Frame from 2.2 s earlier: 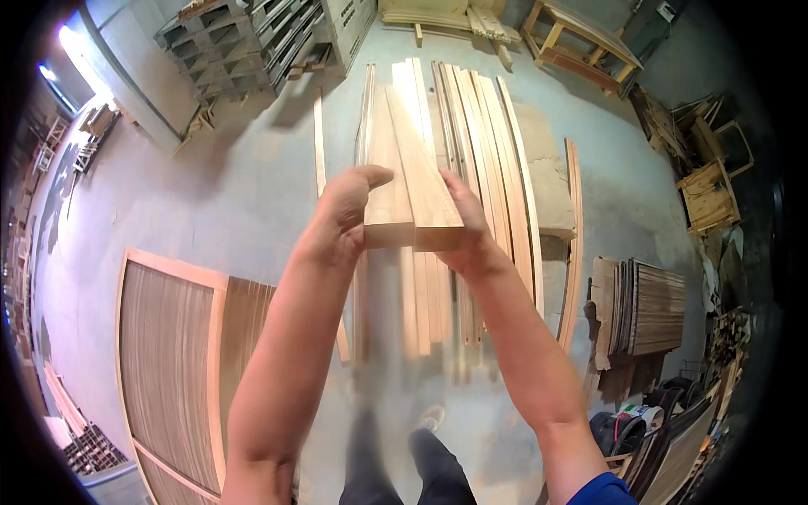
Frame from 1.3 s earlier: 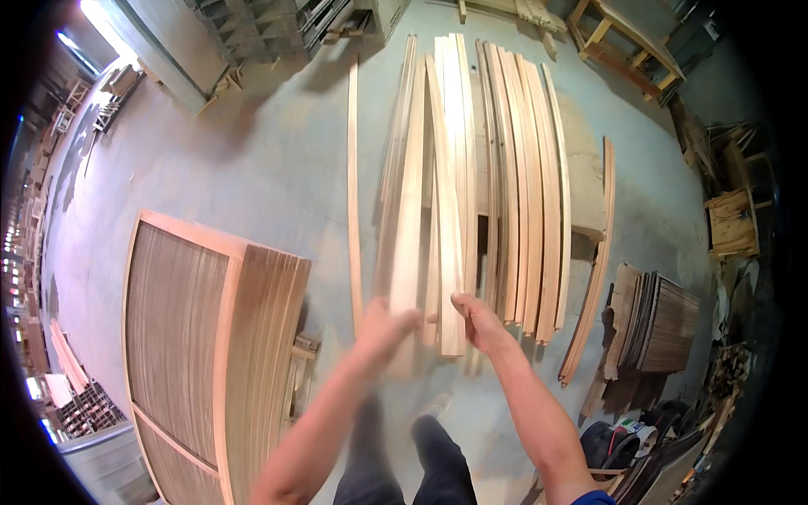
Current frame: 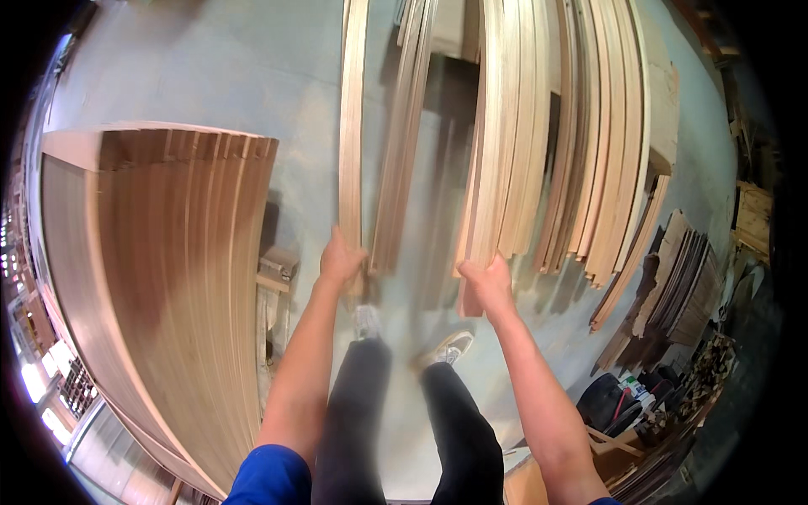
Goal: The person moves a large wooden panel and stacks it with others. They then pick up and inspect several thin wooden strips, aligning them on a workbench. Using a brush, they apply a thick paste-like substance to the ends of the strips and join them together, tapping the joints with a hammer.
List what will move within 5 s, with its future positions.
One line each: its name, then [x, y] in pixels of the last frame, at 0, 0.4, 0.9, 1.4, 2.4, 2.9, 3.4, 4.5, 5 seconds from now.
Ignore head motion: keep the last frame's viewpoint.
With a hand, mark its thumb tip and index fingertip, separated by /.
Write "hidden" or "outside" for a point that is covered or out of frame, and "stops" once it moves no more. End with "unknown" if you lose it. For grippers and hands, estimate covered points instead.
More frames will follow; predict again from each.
long pale wooden plank: [351, 114] [344, 113] [363, 16] stops
long pale wooden plank: [487, 139] [440, 152] [456, 106] hidden hidden hidden hidden [497, 177] [477, 168]
long pale wooden plank: [407, 126] [407, 126] [420, 112] hidden hidden hidden hidden [496, 171] [470, 160]
left hand: [365, 252]/[346, 231] [374, 223]/[362, 212] [429, 245]/[407, 227] [629, 22]/outside unknown
right hand: [465, 265]/[473, 253] [430, 249]/[445, 239] [422, 252]/[424, 247] [645, 176]/[554, 148] unknown

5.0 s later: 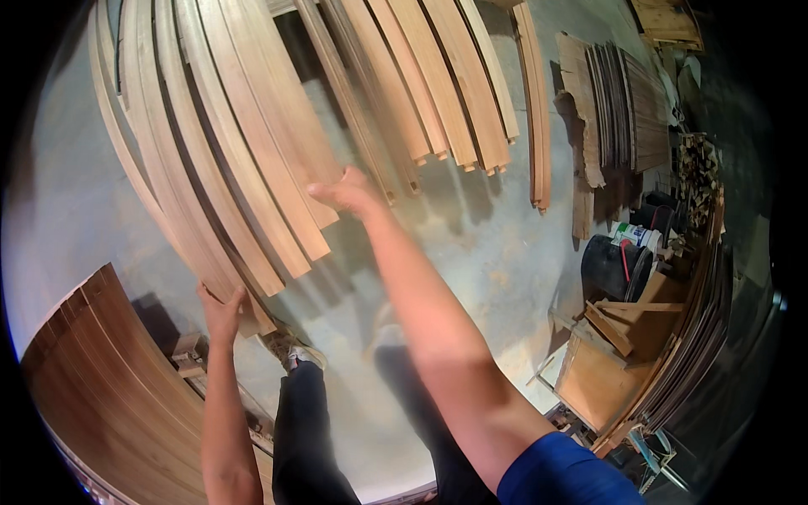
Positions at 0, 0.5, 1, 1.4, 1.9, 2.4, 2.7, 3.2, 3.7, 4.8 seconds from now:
long pale wooden plank: [271, 114] [233, 120] hidden hidden hidden hidden hidden hidden [246, 31] [291, 109]
long pale wooden plank: [294, 104] [268, 108] hidden hidden hidden hidden hidden hidden outside [318, 95]
left hand: [239, 289]/[203, 277] [299, 291]/[301, 280] outside unknown
right hand: [308, 191]/[336, 172] [325, 302]/[348, 252] outside unknown

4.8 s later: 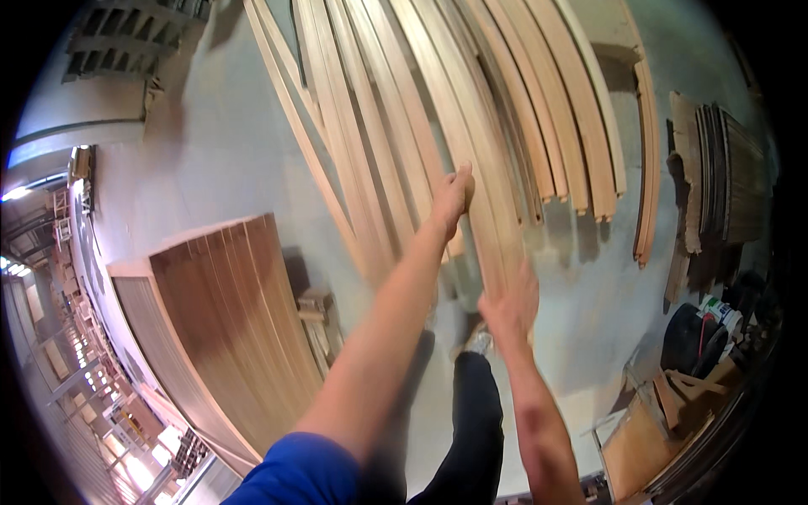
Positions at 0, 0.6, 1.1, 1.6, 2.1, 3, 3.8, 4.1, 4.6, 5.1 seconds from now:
long grooved wooden rail: [379, 126] [403, 165] [332, 126] hidden hidden hidden outside [343, 269] outside outside
long grooved wooden rail: [403, 120] [424, 163] [348, 112] hidden hidden hidden outside [389, 277] outside outside
left hand: [475, 177]/[475, 187] [426, 240]/[411, 240] [358, 256]/[367, 236] unknown
right hand: [493, 292]/[531, 259] [455, 258]/[467, 254] [436, 310]/[423, 304] unknown

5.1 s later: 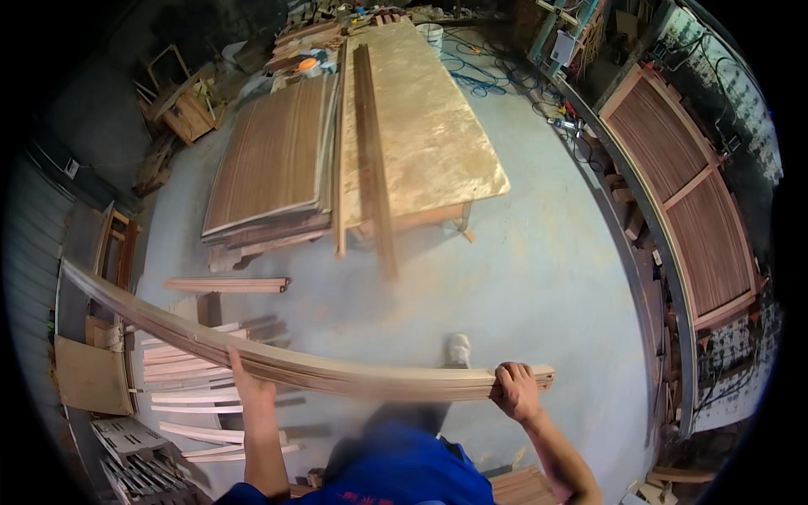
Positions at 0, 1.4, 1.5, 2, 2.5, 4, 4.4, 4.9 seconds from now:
long grooved wooden rail: [297, 376] [452, 128] [455, 124] outside [425, 46] [391, 59] stops
long grooved wooden rail: [300, 364] [444, 121] [446, 117] outside [419, 46] [386, 59] stops
long reddish wooden rail: [370, 158] [370, 158] [370, 158] [370, 158] [370, 158] [417, 77] [419, 71] [438, 98]
left hand: [233, 353]/[250, 341] [457, 76]/[454, 83] [458, 75]/[458, 81] outside [432, 52]/[423, 49] [399, 64]/[398, 65] [421, 74]/[418, 76] [415, 63]/[415, 64]
right hand: [497, 392]/[501, 373] [544, 78]/[543, 77] [531, 86]/[527, 80] outside [412, 32]/[410, 38] [397, 11]/[394, 11] [397, 18]/[395, 20] [384, 21]/[382, 19]

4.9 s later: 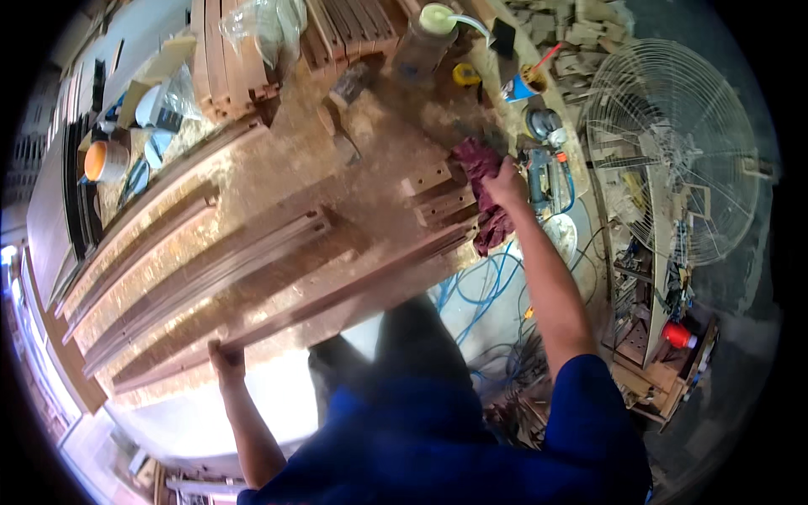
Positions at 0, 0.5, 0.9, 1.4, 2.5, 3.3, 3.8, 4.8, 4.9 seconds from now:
long grooved wooden rail: [202, 290] [202, 290] [202, 290] [202, 290] [202, 290] [202, 290] [202, 290] [169, 289] [172, 280]
long grooved wooden rail: [196, 279] [196, 279] [196, 279] [196, 279] [196, 279] [196, 279] [196, 279] [169, 279] [173, 270]
long reddish wooden rail: [309, 307] [327, 293] [333, 296] [315, 312] [306, 279] [277, 279] stops
maroon rag: [486, 189] [319, 125] [325, 132] stops
wooden-handled putty knife: [331, 124] [303, 93] [305, 131] stops
thin chisel: hidden [422, 129] [422, 129] [422, 129] [493, 207] [482, 133] hidden hidden hidden
left hand: [218, 335]/[223, 332] [253, 308]/[261, 302] [269, 307]/[280, 308] [253, 321]/[265, 329] [239, 291]/[253, 301] [284, 307]/[295, 310] [273, 310]/[268, 316] [172, 274]/[181, 279] [180, 278]/[183, 282]
right hand: [487, 176]/[509, 163] [358, 117]/[350, 86] [502, 199]/[509, 186] [497, 198]/[499, 189] [503, 228]/[506, 226] [492, 143]/[497, 134] [421, 184]/[414, 166] [281, 228]/[263, 208] [290, 217]/[275, 199]

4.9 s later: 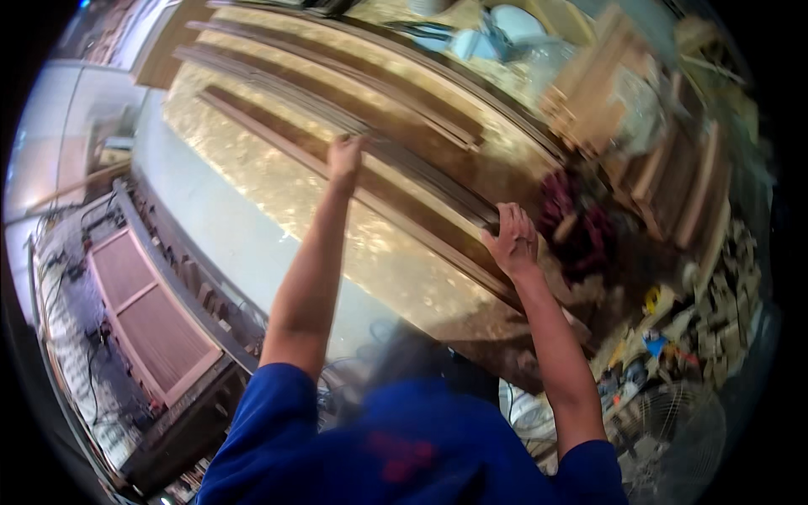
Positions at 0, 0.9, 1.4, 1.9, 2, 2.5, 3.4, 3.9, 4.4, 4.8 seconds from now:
long grooved wooden rail: [360, 134] [342, 148] [301, 167] [280, 204] [287, 185] stops
clear squeeze bottle with spout: [666, 273] [666, 273] [666, 273] [666, 273] [666, 273] [666, 273] [672, 281] [715, 215] [712, 218] [700, 214]
left hand: [361, 136]/[355, 137] [366, 144]/[356, 156] [338, 163]/[342, 170] [310, 194]/[316, 197] [302, 192]/[301, 194] [578, 326]/[578, 337] unknown
right hand: [493, 233]/[503, 211] [481, 249]/[493, 243] [481, 306]/[492, 283] [429, 309]/[431, 291] [422, 302]/[422, 287] [590, 330]/[594, 330] [663, 280]/[681, 271] [705, 215]/[724, 213] [703, 212]/[721, 214] [689, 217]/[708, 220]

